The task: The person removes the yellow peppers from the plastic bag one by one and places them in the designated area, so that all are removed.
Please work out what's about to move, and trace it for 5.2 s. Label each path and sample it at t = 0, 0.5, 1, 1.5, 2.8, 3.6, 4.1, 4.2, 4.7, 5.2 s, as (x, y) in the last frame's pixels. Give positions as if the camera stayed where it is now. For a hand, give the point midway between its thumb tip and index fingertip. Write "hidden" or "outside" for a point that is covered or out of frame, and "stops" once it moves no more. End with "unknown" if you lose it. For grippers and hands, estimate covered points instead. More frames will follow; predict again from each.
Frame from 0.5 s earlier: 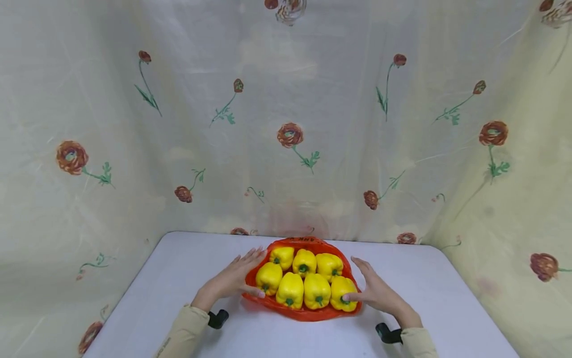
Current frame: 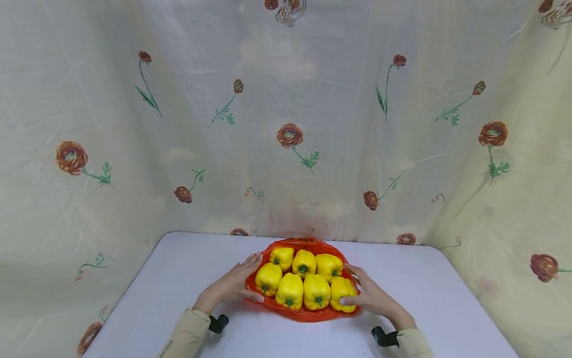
yellow bell pepper: (343, 294) (343, 294) (343, 294) (343, 294) (344, 296) (345, 293) (345, 292) (345, 291) (347, 289) (353, 286)
right hand: (342, 272) (343, 276) (344, 280) (346, 283) (346, 284) (347, 281) (347, 280) (348, 279) (350, 277) (355, 274)

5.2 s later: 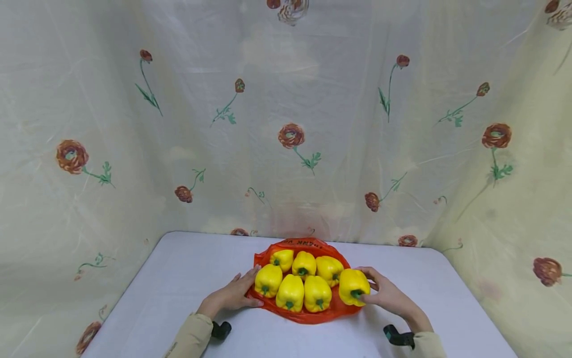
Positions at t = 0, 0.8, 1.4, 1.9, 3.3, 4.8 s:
yellow bell pepper: (354, 287) (367, 280) (370, 268) (370, 272) stops
right hand: (356, 276) (370, 269) (372, 259) (373, 261) (375, 267) (383, 255)

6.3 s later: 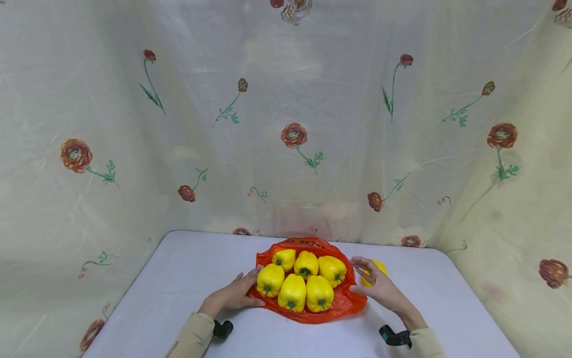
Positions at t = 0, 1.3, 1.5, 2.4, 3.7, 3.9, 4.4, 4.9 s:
yellow bell pepper: (319, 293) (319, 293) (318, 294) (319, 297) (319, 297) (320, 295) (323, 291) (329, 285)
right hand: (351, 265) (323, 276) (323, 277) (321, 283) (322, 284) (323, 282) (326, 278) (331, 273)

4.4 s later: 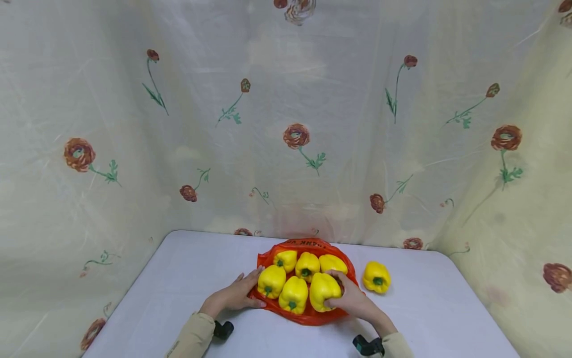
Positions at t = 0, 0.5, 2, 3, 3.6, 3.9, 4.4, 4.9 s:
yellow bell pepper: (324, 292) (331, 287) (395, 265) (408, 278) (406, 287) stops
right hand: (327, 280) (333, 274) (394, 256) (410, 267) (406, 274) (407, 274) (409, 272) (415, 272)

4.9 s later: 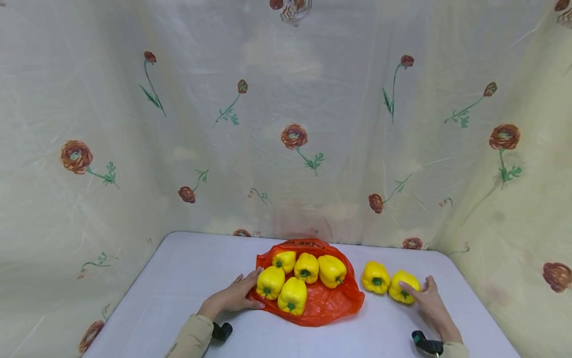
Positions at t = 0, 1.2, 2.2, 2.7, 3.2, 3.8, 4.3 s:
right hand: (414, 272) (377, 251) (324, 267) (312, 275) (305, 281) (302, 284) (302, 286)

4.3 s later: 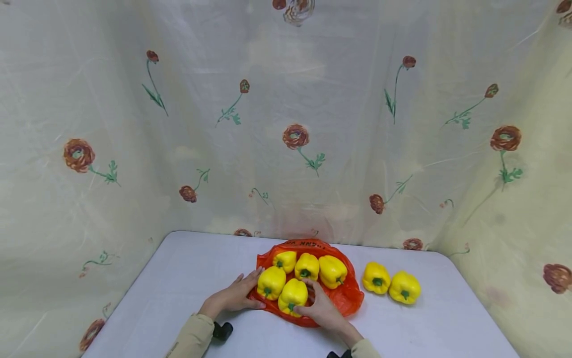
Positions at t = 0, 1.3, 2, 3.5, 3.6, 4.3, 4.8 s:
yellow bell pepper: (293, 297) (304, 289) (338, 271) (417, 264) (423, 266) (438, 280) (439, 288)
right hand: (303, 286) (313, 275) (345, 261) (421, 250) (426, 252) (444, 266) (445, 274)

